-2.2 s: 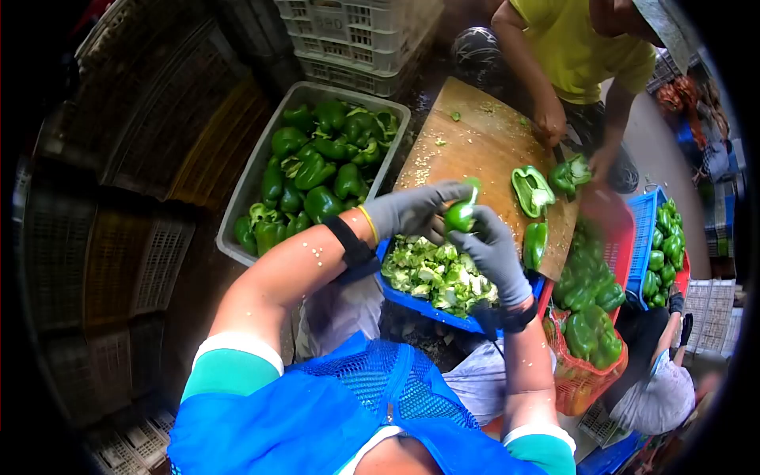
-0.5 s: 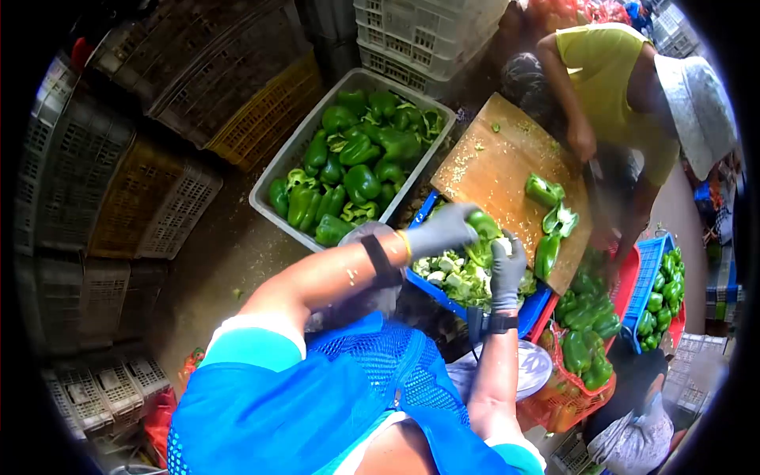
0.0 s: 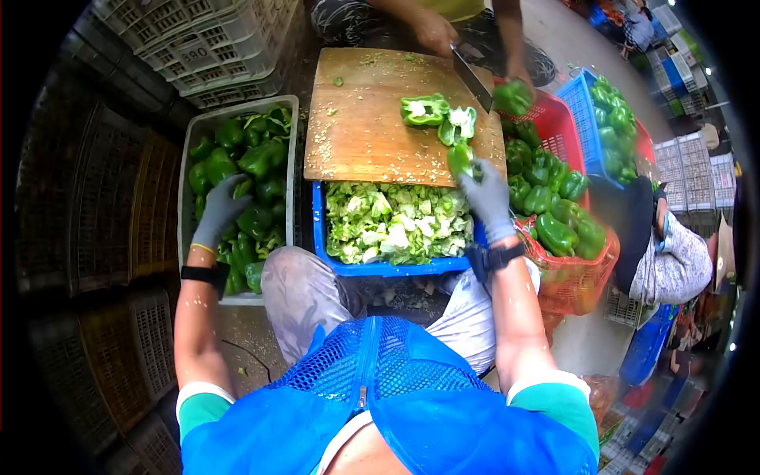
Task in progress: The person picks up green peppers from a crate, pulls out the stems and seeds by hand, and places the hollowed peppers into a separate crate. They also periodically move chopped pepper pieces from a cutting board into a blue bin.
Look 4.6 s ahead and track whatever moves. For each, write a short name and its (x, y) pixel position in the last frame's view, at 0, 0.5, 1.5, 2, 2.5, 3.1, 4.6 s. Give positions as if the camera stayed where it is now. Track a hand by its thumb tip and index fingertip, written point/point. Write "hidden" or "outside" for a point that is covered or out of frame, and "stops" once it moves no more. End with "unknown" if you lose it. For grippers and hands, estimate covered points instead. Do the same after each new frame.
green pepper half: (461, 160) (394, 202) hidden hidden hidden hidden hidden
green pepper half: (457, 125) (457, 125) (446, 100) (361, 229) hidden hidden hidden
green pepper half: (424, 110) (424, 110) (424, 110) (424, 110) (424, 110) (424, 110) (415, 186)
left hand: (247, 194)/(243, 170) (409, 237)/(383, 174) (224, 237)/(204, 217) (333, 196)/(346, 188) (245, 236)/(223, 209) (318, 167)/(327, 158) (417, 223)/(398, 195)
right hand: (457, 178)/(469, 162) (425, 211)/(407, 184) (404, 108)/(418, 106) (347, 241)/(344, 209) (391, 184)/(396, 171) (394, 152)/(399, 129) (417, 244)/(416, 232)

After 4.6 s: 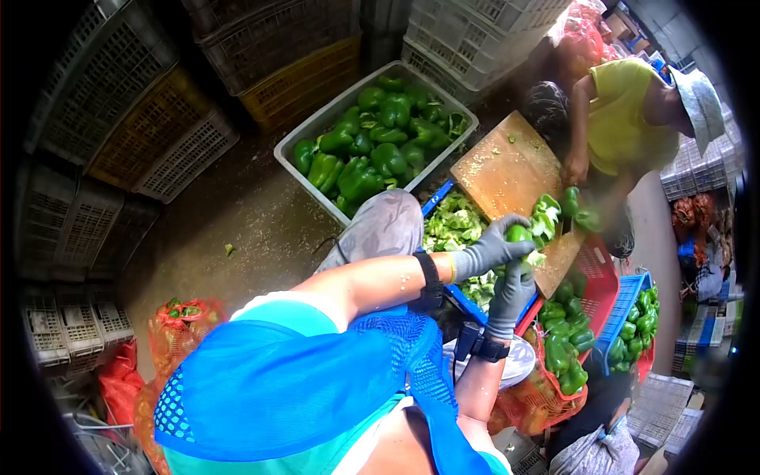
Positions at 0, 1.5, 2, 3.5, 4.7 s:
green pepper half: (544, 221) (475, 201) hidden hidden hidden
green pepper half: hidden (529, 172) (529, 172) (527, 167) (486, 114)
left hand: (529, 246)/(527, 223) (490, 190)/(479, 175) (337, 182)/(329, 148) (382, 140)/(385, 127) (469, 109)/(491, 93)
right hand: (514, 259)/(516, 253) (474, 241)/(489, 238) (524, 205)/(536, 203) (507, 171)/(517, 163) (497, 258)/(499, 243)

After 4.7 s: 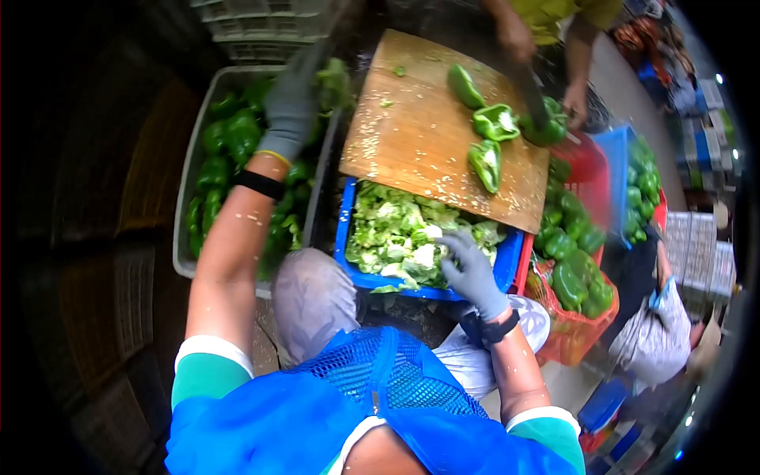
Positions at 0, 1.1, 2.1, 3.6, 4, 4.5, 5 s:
green pepper half: (484, 164) (405, 276) hidden hidden hidden hidden hidden
green pepper half: (495, 122) (495, 122) (467, 118) hidden hidden hidden hidden
green pepper half: hidden hidden (514, 152) (462, 268) (203, 303) hidden hidden
green pepper half: hidden hidden hidden (494, 224) (494, 224) (476, 184) (340, 309)
left hand: (310, 89)/(324, 48) (401, 250)/(429, 240) (216, 235)/(192, 231) (442, 252)/(445, 252) (220, 265)/(179, 248) (277, 274)/(254, 240) (370, 252)/(377, 217)
right hand: (450, 256)/(443, 238) (403, 308)/(393, 279) (468, 149)/(474, 138) (476, 352)/(497, 357) (504, 309)/(513, 294) (465, 199)/(474, 175) (383, 309)/(377, 277)

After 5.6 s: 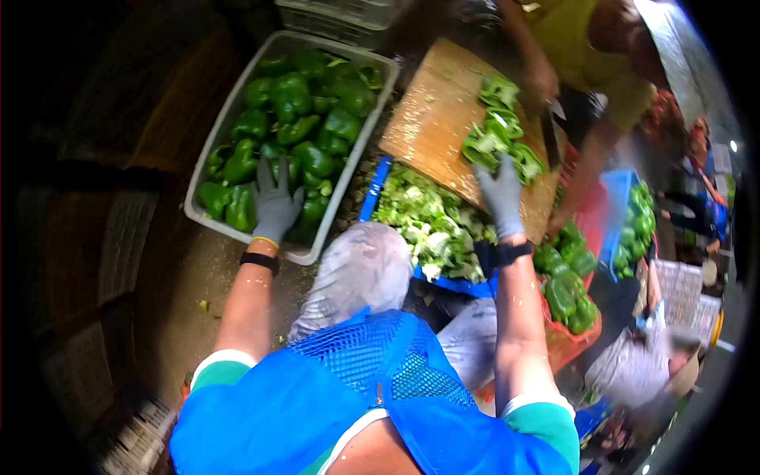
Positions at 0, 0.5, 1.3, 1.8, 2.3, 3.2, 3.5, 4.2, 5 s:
green pepper half: (484, 147) (404, 193) (251, 114) hidden hidden hidden hidden hidden hidden
green pepper half: (522, 163) (522, 163) (522, 163) (522, 163) (490, 175) (311, 55) hidden hidden hidden
green pepper half: (503, 123) (503, 123) (503, 123) (503, 123) (503, 123) (503, 123) (503, 123) (414, 162) hidden
green pepper half: hidden hidden hidden (524, 131) (524, 131) (524, 131) (524, 131) (524, 131) (499, 121)
left hand: (299, 185)/(283, 150) (389, 157)/(407, 158) (263, 119)/(231, 96) (279, 141)/(285, 130) (411, 192)/(417, 157) (329, 65)/(304, 42) (296, 56)/(299, 33) (411, 119)/(418, 120) (361, 76)/(360, 54)
right hand: (474, 169)/(497, 158) (394, 208)/(392, 177) (458, 229)/(473, 210) (496, 193)/(506, 184) (486, 162)/(494, 162) (441, 220)/(454, 216) (473, 227)/(484, 214) (404, 153)/(404, 139) (492, 122)/(506, 116)

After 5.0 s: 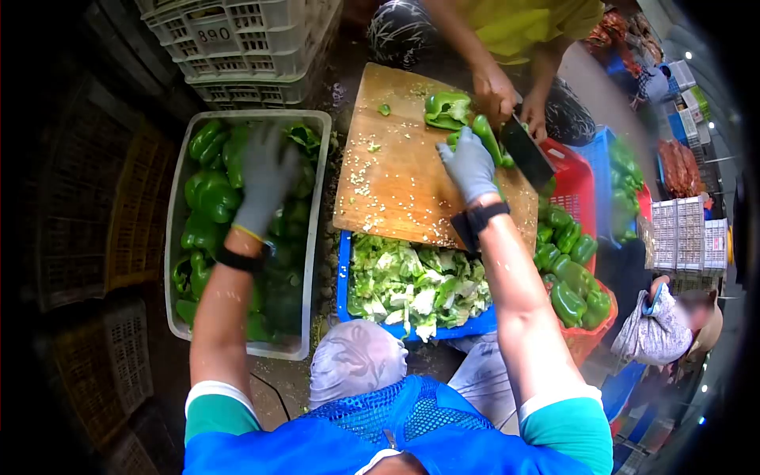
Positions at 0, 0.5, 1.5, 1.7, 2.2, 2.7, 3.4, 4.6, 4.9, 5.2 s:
green pepper half: (457, 140) (386, 230) (384, 236) (380, 236) (379, 229) hidden hidden hidden hidden hidden
green pepper half: (486, 189) (486, 189) (486, 189) (486, 189) (486, 189) (481, 186) (402, 229) hidden hidden hidden
green pepper half: hidden hidden hidden hidden hidden (505, 165) (505, 165) (462, 290) (459, 277) (344, 249)
left hand: (286, 152)/(276, 126) (369, 204)/(398, 215) (373, 221)/(395, 210) (357, 209)/(389, 204) (396, 236)/(387, 207) (286, 155)/(276, 130) (401, 217)/(394, 199) (544, 423)/(566, 367) (461, 361)/(462, 335) (313, 331)/(313, 307)
right hand: (450, 150)/(464, 137) (393, 248)/(395, 218) (380, 246)/(382, 247) (386, 249)/(380, 249) (396, 264)/(402, 257) (479, 199)/(495, 185) (411, 261)/(417, 223) (495, 417)/(500, 402) (465, 397)/(484, 386) (476, 356)/(486, 329)

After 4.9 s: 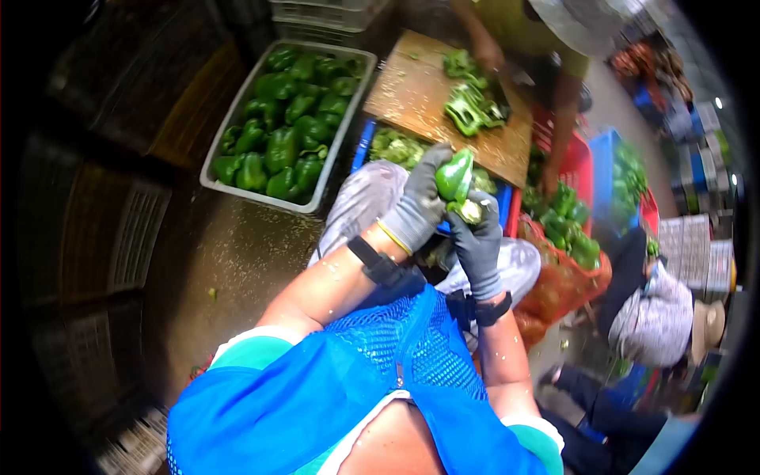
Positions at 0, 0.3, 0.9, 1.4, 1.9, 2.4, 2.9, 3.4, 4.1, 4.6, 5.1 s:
green pepper half: (454, 176) (367, 133) hidden hidden hidden hidden hidden hidden hidden hidden hidden
green pepper half: (464, 113) (464, 113) (464, 113) (454, 98) (380, 127) hidden hidden hidden hidden hidden hidden
green pepper half: hidden (482, 114) (482, 114) (482, 114) (482, 114) (482, 114) (465, 120) (479, 155) (441, 108) (411, 116) (351, 135)
left hand: (441, 160)/(443, 147) (340, 112)/(343, 108) (316, 155)/(313, 131) (352, 149)/(352, 139) (380, 107)/(383, 104) (321, 121)/(319, 99) (373, 130)/(376, 122) (347, 150)/(353, 143) (366, 119)/(375, 116) (399, 124)/(405, 112) (376, 160)/(375, 156)
right hand: (446, 205)/(462, 189) (458, 192)/(468, 178) (448, 184)/(448, 175) (437, 100)/(460, 103) (375, 135)/(375, 127) (462, 134)/(470, 133) (477, 128)/(472, 124) (497, 151)/(494, 156) (456, 113)/(449, 111) (432, 102)/(412, 107) (390, 100)/(391, 102)

